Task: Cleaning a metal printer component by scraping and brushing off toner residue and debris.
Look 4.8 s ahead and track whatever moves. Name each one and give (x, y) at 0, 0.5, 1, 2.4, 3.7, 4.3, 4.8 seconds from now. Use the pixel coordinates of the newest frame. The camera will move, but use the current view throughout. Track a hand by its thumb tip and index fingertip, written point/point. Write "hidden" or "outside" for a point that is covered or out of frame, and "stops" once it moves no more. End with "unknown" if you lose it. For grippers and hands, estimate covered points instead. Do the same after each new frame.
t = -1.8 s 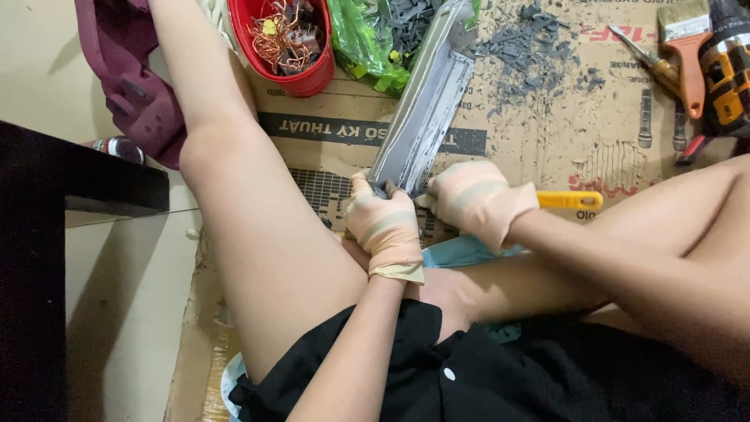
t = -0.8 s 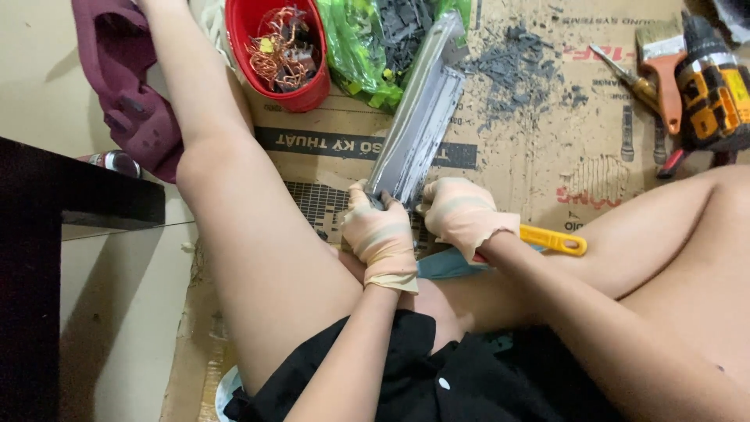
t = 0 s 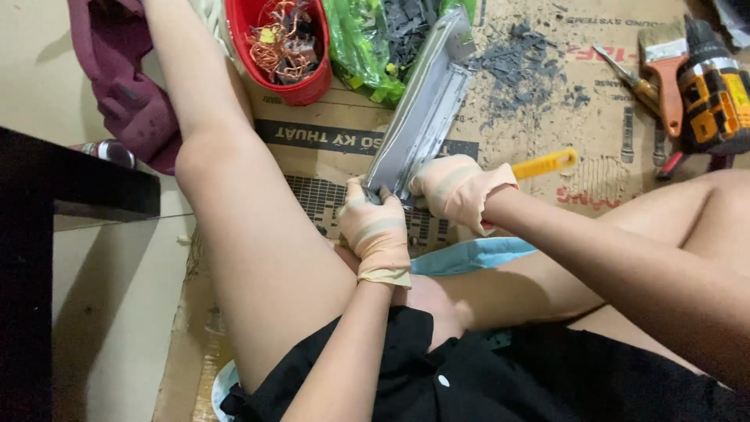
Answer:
yellow-handled brush: (525, 170) (560, 189) (532, 206) (527, 207) (527, 202) stops
right hand: (431, 199)/(429, 199) (452, 201)/(451, 182) (436, 201)/(437, 193) (432, 203)/(439, 197) (435, 201)/(439, 200) (440, 196)/(442, 192) (439, 196)/(443, 193)

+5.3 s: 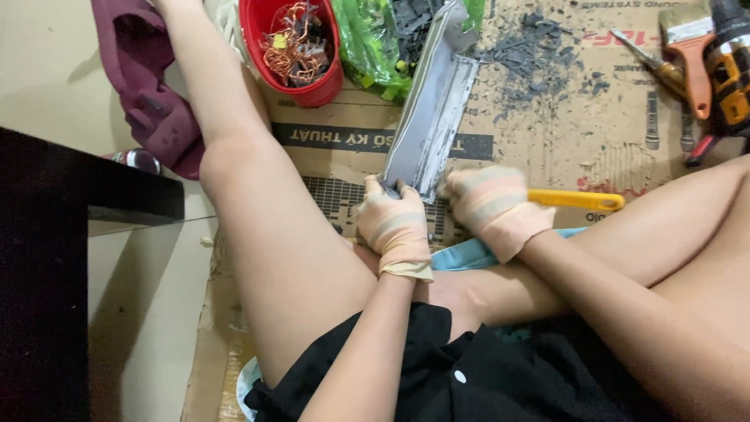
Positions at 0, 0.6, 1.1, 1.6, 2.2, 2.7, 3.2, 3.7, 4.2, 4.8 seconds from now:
yellow-handled brush: (548, 198) (548, 199) (549, 200) (551, 197) (553, 175) (556, 182) (547, 190) (552, 197) (560, 179) (556, 184)
right hand: (455, 197)/(459, 194) (453, 200)/(456, 198) (455, 200)/(462, 199) (460, 189)/(464, 189) (460, 169)/(461, 173) (461, 182)/(463, 183) (451, 192)/(455, 191) (457, 196)/(461, 194) (467, 167)/(468, 167) (460, 175)/(465, 179)

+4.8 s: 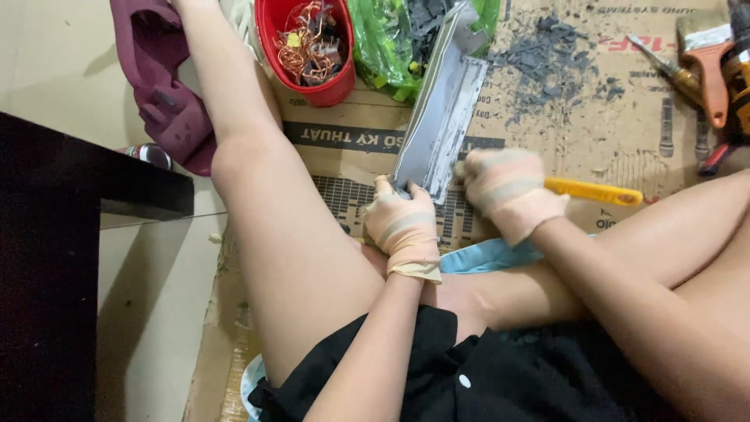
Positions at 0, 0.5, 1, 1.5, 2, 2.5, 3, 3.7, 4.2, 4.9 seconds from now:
yellow-handled brush: (566, 186) (567, 182) (569, 181) (576, 177) (569, 182) (567, 186) (569, 169) (578, 147) (573, 165) (573, 156)
right hand: (469, 176)/(474, 179) (474, 169)/(479, 169) (473, 166)/(479, 168) (479, 166)/(484, 165) (472, 175)/(477, 176) (464, 170)/(468, 172) (470, 162)/(473, 158) (481, 141)/(485, 142) (474, 150)/(479, 153) (479, 153)/(478, 151)

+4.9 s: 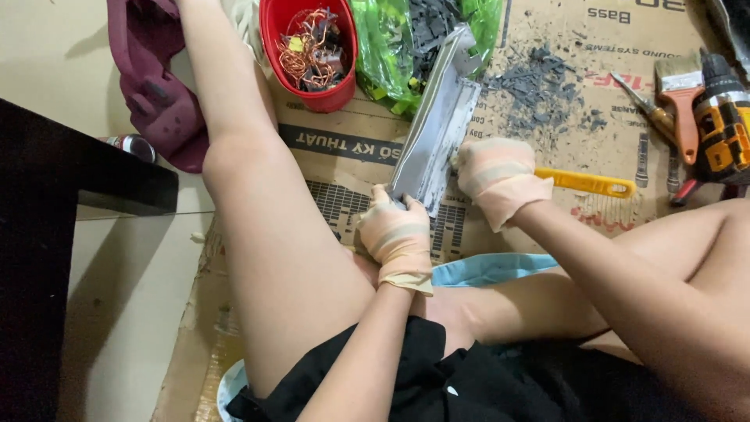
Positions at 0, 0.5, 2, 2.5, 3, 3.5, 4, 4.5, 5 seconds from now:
yellow-handled brush: (558, 178) (557, 190) (577, 217) (605, 217) (593, 211) (537, 199) (553, 186) (527, 191) (523, 184)
left hand: (406, 199)/(391, 196) (408, 199)/(392, 194) (407, 193)/(388, 187) (403, 161)/(376, 171) (389, 168)/(375, 165) (400, 151)/(371, 148) (399, 173)/(394, 143) (402, 179)/(392, 156) (399, 184)/(388, 162)
right hand: (470, 169)/(469, 167) (472, 181)/(472, 163) (471, 200)/(473, 199) (483, 229)/(480, 211) (481, 216)/(473, 203) (450, 201)/(439, 191) (455, 178)/(455, 170) (437, 202)/(433, 202) (432, 204)/(437, 208)

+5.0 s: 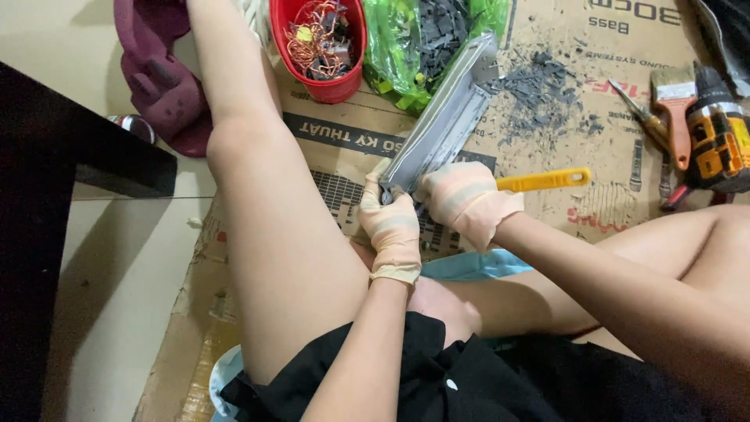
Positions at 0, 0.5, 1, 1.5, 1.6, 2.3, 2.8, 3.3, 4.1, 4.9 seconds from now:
yellow-handled brush: (517, 183) (525, 208) (510, 207) (510, 207) (514, 203) (527, 217) (523, 214) (525, 212) (528, 228) (545, 183)
left hand: (397, 177)/(387, 155) (395, 176)/(381, 155) (398, 173)/(382, 155) (396, 177)/(387, 151) (398, 177)/(391, 151) (393, 181)/(374, 163) (395, 182)/(376, 165) (397, 181)/(376, 164) (405, 175)/(379, 160) (400, 179)/(389, 154)
right hand: (428, 198)/(432, 203) (438, 188)/(442, 189) (420, 209)/(420, 204) (425, 211)/(424, 207) (429, 194)/(430, 199) (438, 185)/(440, 189) (430, 183)/(430, 184) (432, 185)/(432, 192) (432, 192)/(436, 200) (453, 155)/(458, 163)

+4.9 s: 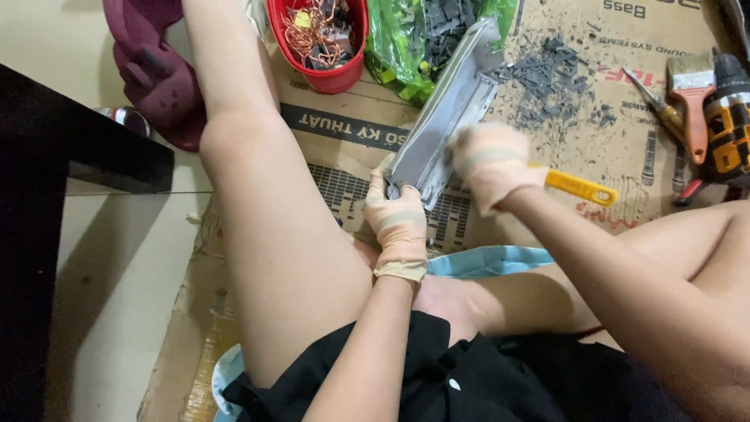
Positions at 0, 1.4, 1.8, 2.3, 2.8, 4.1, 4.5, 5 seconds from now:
gray metal printer component: (445, 113) (448, 110) (458, 115) (461, 113) (465, 107) stops
yellow-handled brush: (555, 179) (566, 216) (556, 209) (548, 220) (536, 221) (534, 194) (544, 204) (540, 201)
left hand: (402, 174)/(391, 148) (402, 159)/(393, 152) (409, 165)/(400, 145) (408, 157)/(401, 139) (410, 147)/(397, 134) (409, 157)/(402, 139) stops
right hand: (458, 149)/(464, 157) (473, 199)/(468, 190) (459, 198)/(460, 192) (453, 199)/(455, 198) (449, 198)/(446, 193) (451, 211)/(443, 202) (454, 196)/(449, 186) (448, 197)/(446, 193)

